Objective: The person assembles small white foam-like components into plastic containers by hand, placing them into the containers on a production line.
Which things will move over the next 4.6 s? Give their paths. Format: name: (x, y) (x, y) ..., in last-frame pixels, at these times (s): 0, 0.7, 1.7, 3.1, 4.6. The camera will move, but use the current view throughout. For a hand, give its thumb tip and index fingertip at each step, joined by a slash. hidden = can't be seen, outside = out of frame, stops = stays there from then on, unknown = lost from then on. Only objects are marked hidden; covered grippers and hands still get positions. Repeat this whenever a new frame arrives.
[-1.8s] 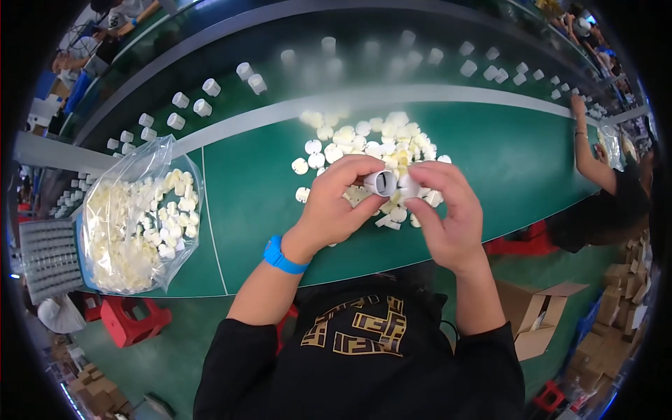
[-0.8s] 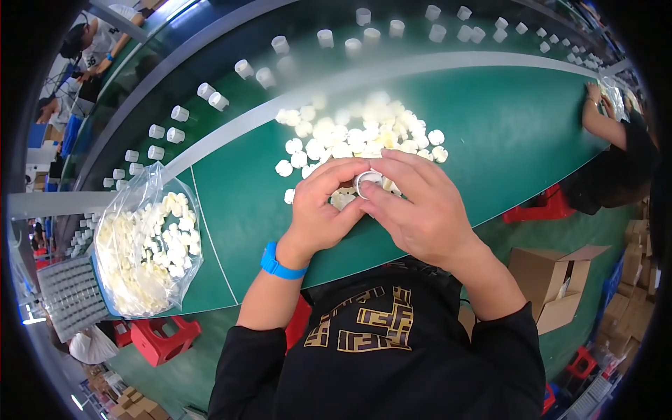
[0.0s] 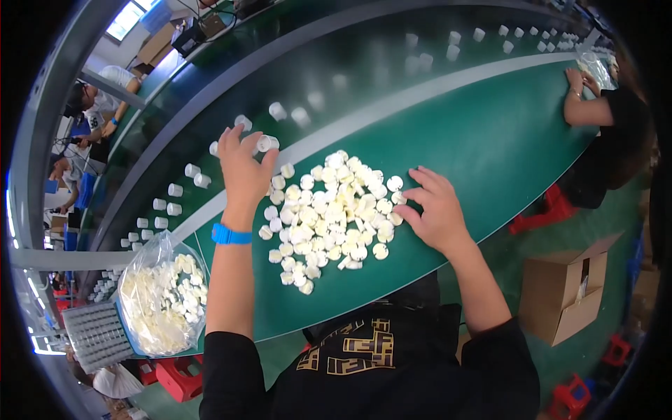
white plastic container: hidden hidden (319, 257) (323, 288) hidden
white foam disc: (397, 217) (424, 183) (449, 171) (330, 288) hidden
left hand: (271, 152)/(259, 134) (372, 96)/(369, 72) (326, 271)/(318, 238) (328, 299)/(319, 270) (346, 101)/(345, 76)
right hand: (403, 205)/(407, 193) (424, 190)/(433, 181) (451, 180)/(449, 159) (331, 286)/(322, 280) (405, 194)/(411, 179)

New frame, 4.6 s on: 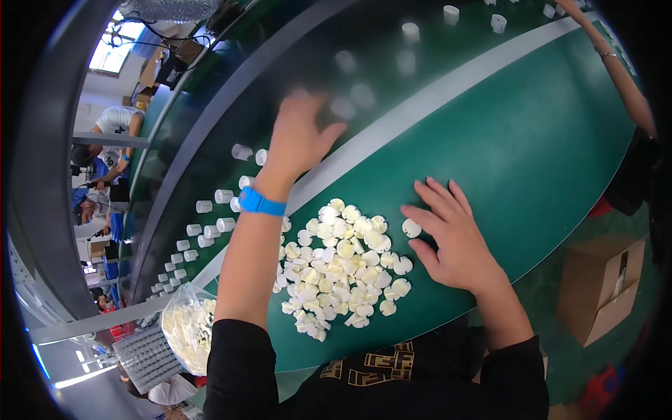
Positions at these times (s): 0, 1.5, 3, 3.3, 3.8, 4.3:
white plastic container: hidden (319, 348) (285, 167) (291, 153) hidden hidden
white plastic container: hidden hidden hidden hidden (294, 225) (335, 321)
white foam disc: (412, 228) (320, 356) (283, 167) hidden hidden hidden
white foam disc: hidden hidden (379, 228) (420, 199) (426, 208) (337, 330)
left hand: (334, 126)/(326, 95) (321, 351)/(320, 329) (290, 178)/(278, 157) (306, 149)/(294, 118) (313, 236)/(296, 208) (348, 322)/(336, 298)
right hand: (413, 240)/(419, 221) (331, 358)/(311, 350) (381, 239)/(384, 224) (431, 206)/(428, 201) (432, 215)/(427, 194) (346, 339)/(331, 323)

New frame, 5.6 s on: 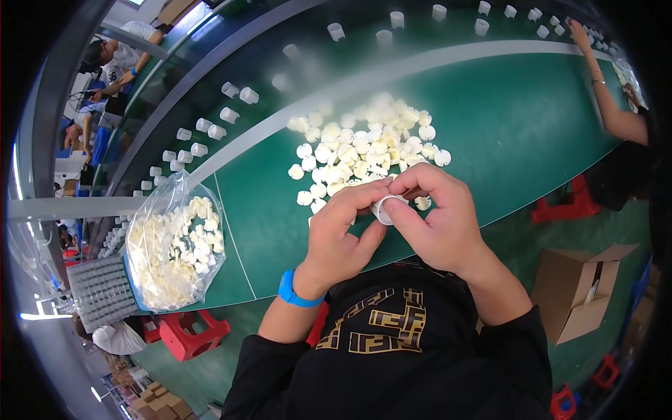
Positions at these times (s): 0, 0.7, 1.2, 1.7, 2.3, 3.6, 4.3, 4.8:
white plastic container: (387, 210) (390, 207) (338, 114) (337, 59) hidden hidden hidden hidden
white plastic container: hidden hidden hidden hidden (372, 137) (384, 208) (350, 60) hidden
white foam disc: (391, 210) (394, 208) (337, 113) hidden hidden hidden hidden hidden
white foam disc: hidden hidden hidden (438, 138) (433, 136) (391, 210) (350, 59) hidden
left hand: (382, 217)/(384, 188) (386, 220)/(385, 188) (347, 127)/(331, 98) (346, 59)/(341, 42) (376, 156)/(365, 116) (377, 228)/(387, 185) (355, 71)/(346, 54) (398, 48)/(391, 26)
right hand: (392, 205)/(394, 191) (393, 203)/(395, 191) (441, 140)/(439, 124) (442, 135)/(454, 140) (436, 151)/(433, 123) (392, 203)/(394, 193) (452, 159)/(454, 143) (451, 164)/(460, 157)

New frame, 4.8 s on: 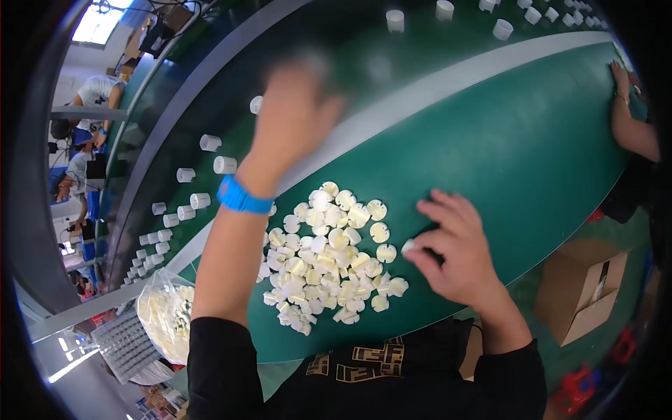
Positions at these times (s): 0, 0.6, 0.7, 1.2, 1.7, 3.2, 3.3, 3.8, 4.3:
white plastic container: hidden (270, 256) (284, 274) (311, 292) (314, 301) (312, 111) (305, 108) hidden hidden
white plastic container: hidden hidden hidden hidden hidden (469, 45) (469, 45) (469, 45) (447, 51)
white foam disc: (410, 249) (433, 227) (409, 244) (307, 302) (312, 304) (309, 110) (304, 107) hidden hidden
white foam disc: hidden hidden hidden hidden hidden (395, 326) (395, 326) (391, 332) (386, 306)
white foam disc: hidden hidden hidden hidden hidden (401, 257) (407, 237) (412, 243) (412, 243)
left hand: (337, 99)/(322, 68) (290, 271)/(267, 232) (303, 287)/(280, 248) (317, 293)/(304, 268) (324, 297)/(308, 277) (320, 119)/(309, 96) (307, 117)/(295, 86) (391, 92)/(390, 62) (446, 65)/(436, 42)
right hand: (414, 252)/(424, 244) (434, 236)/(430, 215) (413, 255)/(412, 229) (319, 311)/(306, 293) (319, 313)/(299, 298) (393, 271)/(398, 265) (404, 255)/(408, 245) (404, 335)/(400, 325) (399, 319)/(393, 307)

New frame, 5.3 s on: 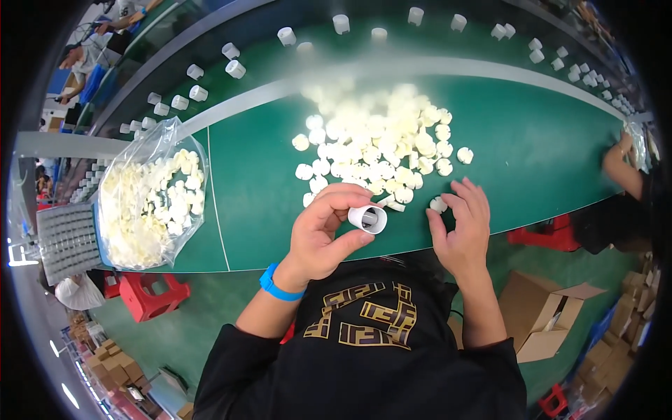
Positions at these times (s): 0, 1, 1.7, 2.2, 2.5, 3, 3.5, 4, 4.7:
white plastic container: (369, 218) (377, 234) (437, 163) (429, 28) (436, 24) (497, 18) (497, 18) hidden hidden
white foam disc: (438, 205) (375, 235) (409, 164) (404, 40) (408, 34) hidden hidden hidden hidden
left hand: (369, 236)/(365, 200) (358, 245)/(374, 207) (404, 177)/(417, 146) (403, 46)/(407, 30) (407, 39)/(408, 28) (461, 31)/(465, 16) (459, 62)/(464, 41) (334, 236)/(281, 177) (329, 154)/(292, 98)
right hand: (435, 211)/(447, 197) (387, 245)/(383, 223) (419, 178)/(427, 162) (443, 183)/(453, 159) (447, 182)/(458, 158) (446, 185)/(456, 160) (442, 186)/(454, 161) (438, 184)/(469, 138) (393, 193)/(425, 128)

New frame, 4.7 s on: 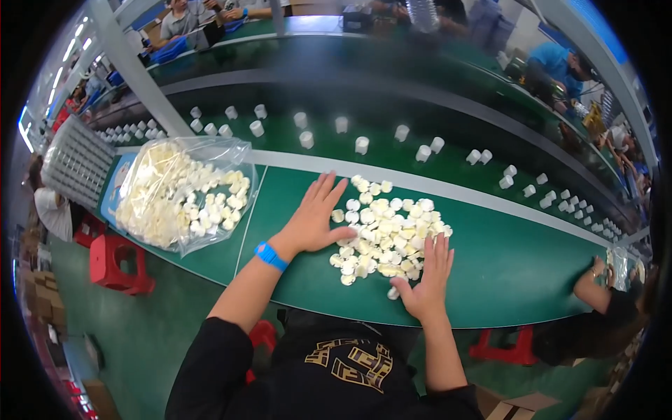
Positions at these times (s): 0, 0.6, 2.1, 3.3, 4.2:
handful of white foam discs: hidden hidden (228, 183) (253, 197) hidden
left hand: (352, 234)/(343, 180) (247, 198)/(231, 182) (232, 187)/(229, 172) (258, 197)/(257, 184) (230, 198)/(208, 192)
right hand: (389, 279)/(429, 237) (383, 293)/(420, 251) unknown

